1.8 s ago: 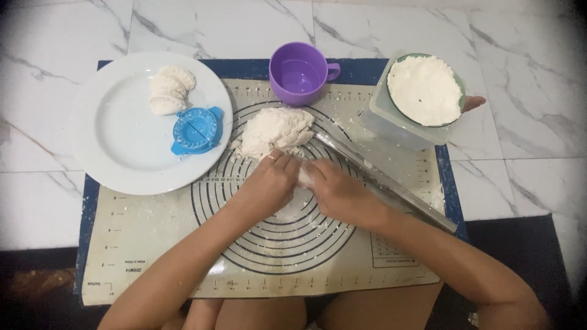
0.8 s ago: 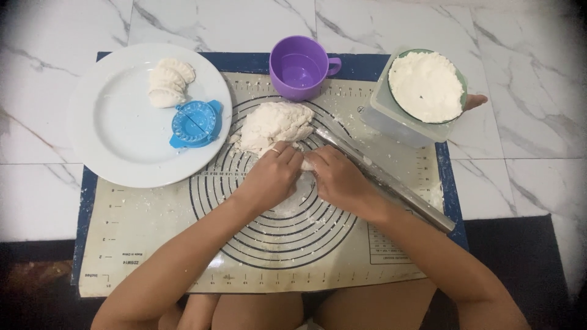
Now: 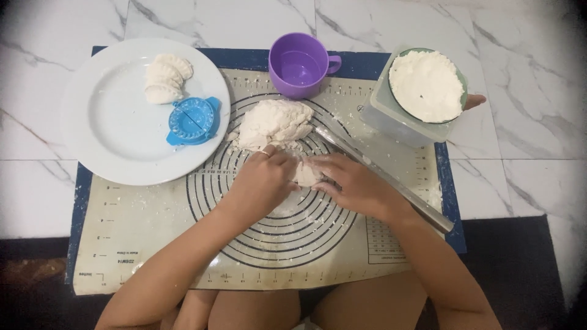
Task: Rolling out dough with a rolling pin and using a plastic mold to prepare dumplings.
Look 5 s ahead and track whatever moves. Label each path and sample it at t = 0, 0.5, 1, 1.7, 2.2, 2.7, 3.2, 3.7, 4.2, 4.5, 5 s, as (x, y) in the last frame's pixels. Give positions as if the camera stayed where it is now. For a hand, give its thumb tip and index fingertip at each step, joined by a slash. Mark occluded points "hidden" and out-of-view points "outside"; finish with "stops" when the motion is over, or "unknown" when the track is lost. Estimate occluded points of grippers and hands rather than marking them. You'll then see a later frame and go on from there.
small piece of dough: (305, 172) (311, 169) (310, 167) (309, 163) (311, 162) (313, 169) (318, 173) (316, 171) (310, 167) (308, 164) (308, 161)
left hand: (294, 187)/(295, 163) (304, 178)/(299, 161) (306, 171)/(298, 159) (309, 170)/(299, 160) (303, 166)/(299, 161) (300, 168)/(300, 162) (307, 190)/(308, 159) (319, 188)/(304, 156) (313, 181)/(299, 165) (312, 173)/(301, 161) (309, 165)/(302, 158)
right hand: (314, 188)/(313, 167) (311, 180)/(307, 158) (312, 172)/(305, 156) (312, 166)/(309, 156) (319, 169)/(316, 157) (337, 176)/(318, 159) (321, 194)/(326, 149) (327, 181)/(314, 152) (319, 175)/(311, 156) (316, 169)/(311, 154) (319, 163)/(311, 155)

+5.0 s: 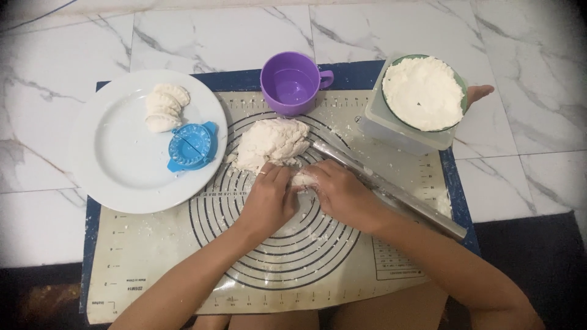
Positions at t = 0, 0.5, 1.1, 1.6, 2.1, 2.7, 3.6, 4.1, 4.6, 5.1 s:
small piece of dough: (303, 180) (304, 179) (309, 190) (302, 187) (304, 185) (304, 182) (292, 180) (282, 198) (296, 217) (316, 223)
left hand: (304, 183)/(296, 177) (298, 184)/(292, 179) (310, 201)/(300, 183) (305, 201)/(293, 180) (303, 189)/(295, 178) (300, 184)/(298, 175) (268, 159)/(261, 154) stops
right hand: (314, 181)/(305, 172) (311, 179)/(304, 171) (318, 198)/(313, 177) (308, 198)/(304, 177) (307, 190)/(303, 173) (303, 185)/(302, 173) (307, 184)/(304, 174) (293, 199)/(286, 191) (307, 217)/(301, 209) (325, 218)/(323, 212)

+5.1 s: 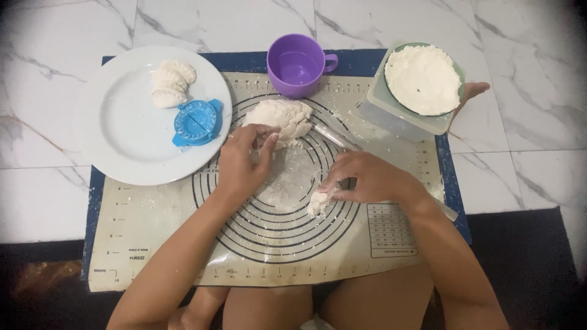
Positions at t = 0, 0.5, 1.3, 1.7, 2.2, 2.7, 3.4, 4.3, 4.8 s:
small piece of dough: (319, 202) (303, 181) (310, 166) (310, 165) (309, 161) (308, 158) (305, 167) (304, 165) (305, 161)
left hand: (276, 135)/(272, 133) (287, 145)/(279, 137) (297, 176)/(300, 156) (299, 168)/(298, 158) (301, 162)/(299, 155) (299, 161)/(299, 156) (301, 179)/(299, 160) (300, 176)/(299, 156) (299, 169)/(299, 156)
right hand: (328, 197)/(326, 192) (314, 183)/(311, 174) (325, 177)/(316, 156) (318, 177)/(317, 157) (317, 168)/(313, 153) (315, 158)/(310, 150) (317, 174)/(314, 157) (307, 175)/(309, 154) (306, 166)/(305, 150)

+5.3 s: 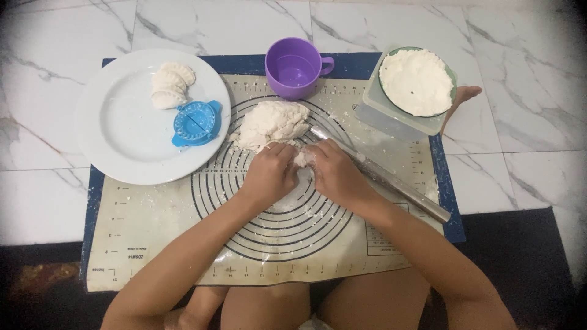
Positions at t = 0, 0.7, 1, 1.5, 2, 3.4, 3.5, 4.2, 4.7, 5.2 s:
metal rolling pin: (380, 172) (380, 172) (380, 172) (380, 172) (380, 172) (380, 172) (380, 172) (373, 160) (379, 148) (376, 147)
right hand: (308, 158)/(303, 151) (357, 168)/(363, 152) (349, 159)/(355, 152) (355, 142)/(356, 144) (358, 145)/(362, 144) (308, 159)/(307, 163) (309, 158)/(307, 163) (358, 155)/(362, 145) (362, 154)/(367, 135) (356, 149)/(362, 138)

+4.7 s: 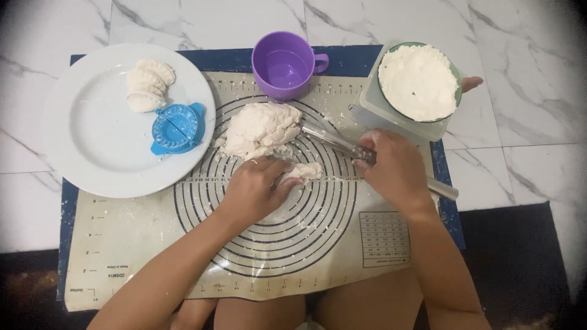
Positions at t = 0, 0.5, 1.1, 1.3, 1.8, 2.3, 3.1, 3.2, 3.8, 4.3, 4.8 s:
left hand: (298, 180)/(290, 168) (296, 180)/(290, 169) (296, 182)/(289, 169) (296, 185)/(287, 164) (299, 180)/(290, 168) (294, 172)/(287, 165) (298, 187)/(294, 158) (304, 195)/(290, 151) (300, 198)/(288, 156) (298, 180)/(290, 166) (292, 174)/(288, 167)
right hand: (359, 165)/(365, 144) (352, 160)/(359, 148) (331, 154)/(331, 146) (308, 181)/(304, 156) (304, 174)/(302, 165) (305, 169)/(300, 160) (307, 185)/(304, 154) (305, 183)/(305, 149) (304, 188)/(299, 156) (303, 179)/(299, 160) (304, 173)/(299, 160)

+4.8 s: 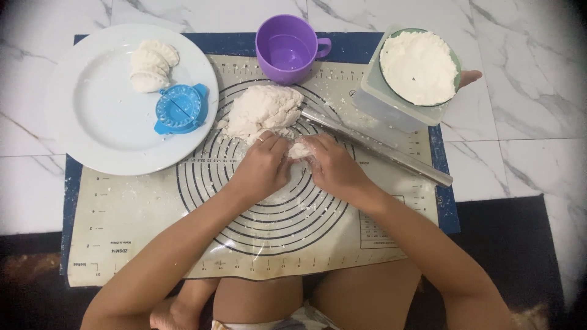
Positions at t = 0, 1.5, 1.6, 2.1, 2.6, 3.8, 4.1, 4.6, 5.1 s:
small piece of dough: (299, 150) (302, 164) (301, 163) (298, 159) (299, 158) (302, 153) (303, 151) (306, 154) (303, 148)
left hand: (295, 156)/(291, 148) (300, 183)/(298, 149) (299, 180)/(295, 149) (299, 168)/(296, 153) (298, 163)/(292, 154) (291, 170)/(287, 145) (288, 170)/(288, 146) (297, 163)/(294, 145) (302, 153)/(291, 147)
right hand: (306, 154)/(302, 143) (311, 179)/(304, 153) (310, 176)/(304, 152) (304, 163)/(300, 151) (306, 160)/(299, 150) (317, 166)/(308, 145) (314, 163)/(310, 143) (316, 165)/(305, 144) (308, 157)/(306, 139)

